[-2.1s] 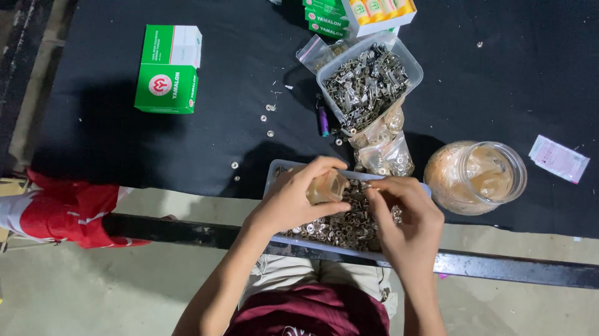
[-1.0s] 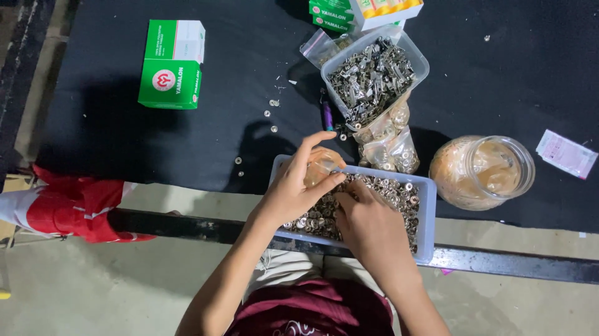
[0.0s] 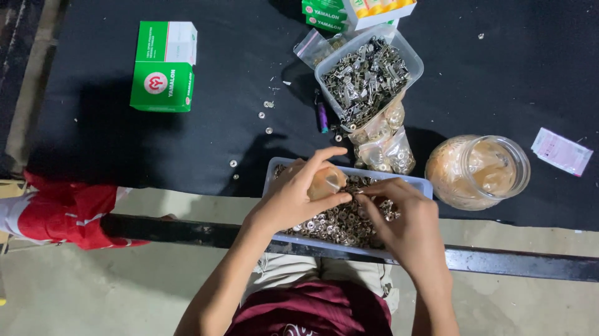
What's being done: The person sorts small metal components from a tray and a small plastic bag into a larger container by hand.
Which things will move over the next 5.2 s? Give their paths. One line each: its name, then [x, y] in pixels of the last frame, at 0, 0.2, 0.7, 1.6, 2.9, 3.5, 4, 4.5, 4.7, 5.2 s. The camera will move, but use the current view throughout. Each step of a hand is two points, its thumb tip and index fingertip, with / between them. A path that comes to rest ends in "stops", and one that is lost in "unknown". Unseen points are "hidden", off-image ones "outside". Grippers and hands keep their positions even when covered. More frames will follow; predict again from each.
small brownish clear plastic bag: [327, 183] [331, 189] [332, 194] [332, 192] [318, 171] [322, 172] [326, 173] [330, 189] [330, 190] [325, 176]
left hand: [349, 198]/[346, 151] [351, 211]/[352, 159] [348, 218]/[355, 165] [348, 216]/[357, 163] [337, 184]/[325, 133] [341, 187]/[328, 135] [348, 189]/[338, 132] [351, 215]/[348, 148] [350, 215]/[348, 149] [344, 191]/[337, 137]
right hand: [359, 199]/[360, 194] [367, 196]/[364, 195] [356, 201]/[359, 194] [358, 194]/[355, 184] [342, 228]/[338, 212] [336, 221]/[329, 219] [347, 208]/[342, 196] [361, 195]/[356, 184] [355, 199]/[350, 180] [381, 196]/[368, 180]

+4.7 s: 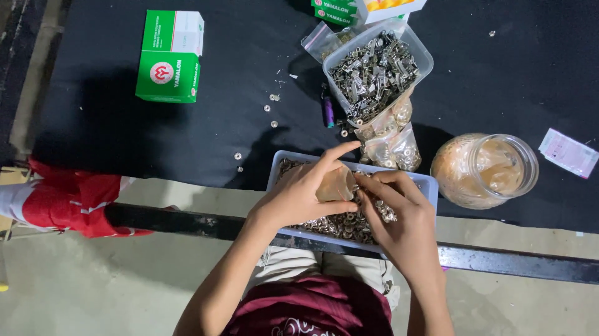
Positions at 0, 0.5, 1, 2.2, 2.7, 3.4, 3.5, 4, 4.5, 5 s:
small brownish clear plastic bag: [335, 185] [331, 170] [330, 170] [336, 184] [336, 174] [334, 168] [337, 171] [334, 165] stops
left hand: [355, 211]/[355, 144] [350, 185]/[344, 131] [350, 181]/[345, 129] [358, 210]/[357, 146] [350, 189]/[350, 137] [338, 170]/[344, 167] [341, 173]/[346, 170] [335, 168]/[348, 160] [333, 163]/[347, 155] [335, 166]/[348, 161]
right hand: [361, 195]/[357, 175] [387, 192]/[374, 176] [344, 203]/[345, 192] [365, 191]/[367, 182] [377, 189]/[370, 182] [366, 221]/[361, 210] [367, 217]/[366, 211] [362, 204]/[354, 190] [342, 206]/[335, 199] [343, 209]/[334, 200]

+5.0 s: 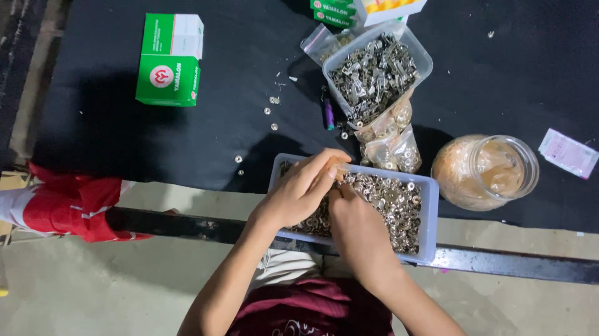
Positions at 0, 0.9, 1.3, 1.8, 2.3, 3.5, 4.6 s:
small brownish clear plastic bag: [335, 169] [337, 170] [338, 187] [338, 189] [338, 170] [356, 203] [350, 209]
left hand: [336, 168]/[349, 164] [339, 172]/[352, 162] [353, 197]/[360, 174] [360, 204]/[363, 174] [340, 173]/[344, 162] [373, 209]/[381, 194] [371, 221]/[373, 205]
right hand: [344, 211]/[335, 203] [336, 204]/[333, 201] [377, 194]/[374, 191] [367, 191]/[357, 181] [368, 208]/[372, 186] [386, 203]/[385, 203] [379, 209]/[372, 206]

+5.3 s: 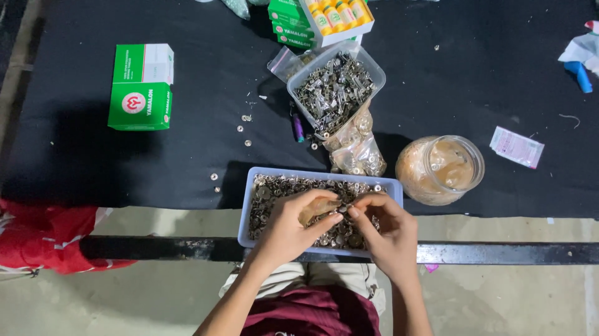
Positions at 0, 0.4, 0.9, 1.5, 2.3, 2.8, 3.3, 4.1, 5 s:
small brownish clear plastic bag: [319, 209] [326, 217] [302, 191] [315, 190] [312, 199] [314, 201] [316, 209] [312, 209] [309, 208]
left hand: [340, 220]/[339, 199] [343, 227]/[344, 207] [312, 190]/[309, 182] [327, 189]/[323, 196] [319, 206]/[328, 186] [323, 207]/[332, 190] [327, 216]/[338, 196] [331, 215]/[336, 193] [330, 214]/[331, 194]
right hand: [353, 211]/[355, 208] [352, 211]/[352, 208] [342, 208]/[339, 196] [339, 210]/[337, 196] [342, 208]/[340, 205] [342, 211]/[338, 206] [341, 218]/[339, 206] [334, 222]/[334, 207] [341, 214]/[336, 205]

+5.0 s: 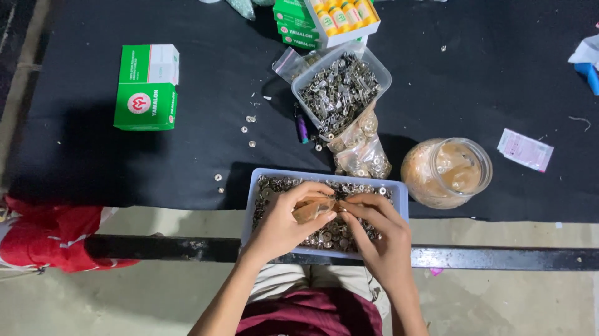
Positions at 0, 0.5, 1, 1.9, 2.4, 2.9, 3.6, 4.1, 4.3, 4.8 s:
small brownish clear plastic bag: [313, 209] [308, 197] [311, 197] [311, 197] [310, 193] [309, 204] [309, 200] [311, 205] [314, 207] [307, 205]
left hand: [334, 216]/[334, 195] [326, 198]/[324, 187] [324, 198]/[325, 195] [322, 193]/[324, 195] [320, 191]/[328, 187] [330, 206]/[331, 197] [323, 201]/[329, 198] [327, 207]/[333, 199] stops
right hand: [345, 216]/[340, 207] [368, 203]/[356, 197] [336, 219]/[336, 201] [325, 234]/[348, 194] [332, 217]/[338, 190] [345, 211]/[336, 190] [343, 209]/[336, 193] [338, 214]/[336, 201] [339, 214]/[339, 203] [339, 214]/[343, 203]

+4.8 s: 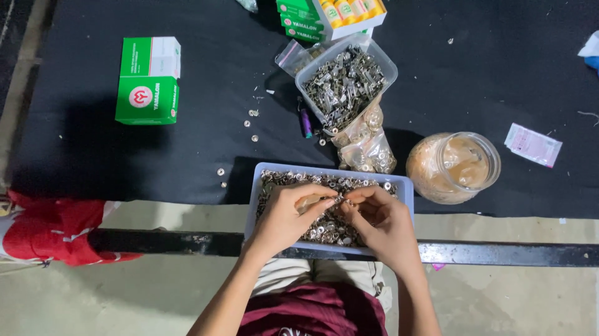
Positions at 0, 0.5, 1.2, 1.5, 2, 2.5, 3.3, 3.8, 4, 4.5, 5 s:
small brownish clear plastic bag: [310, 201] [310, 202] [310, 202] [309, 202] [311, 201] [317, 206] [298, 185] [279, 172] [288, 174] [293, 182] [287, 180]
left hand: [329, 206]/[338, 197] [328, 204]/[338, 193] [328, 206]/[338, 198] [328, 205]/[336, 197] [327, 204]/[335, 197] [335, 219]/[338, 191] [311, 179]/[313, 190] [291, 181]/[284, 165] [304, 181]/[297, 162] [306, 186]/[301, 172] [300, 179]/[297, 165]
right hand: [342, 210]/[346, 200] [340, 211]/[344, 198] [341, 209]/[339, 201] [344, 208]/[342, 203] [344, 204]/[346, 194] [339, 212]/[338, 207] [354, 210]/[349, 195] [327, 227]/[344, 196] [310, 237]/[345, 201] [301, 224]/[319, 196] [324, 212]/[321, 192]

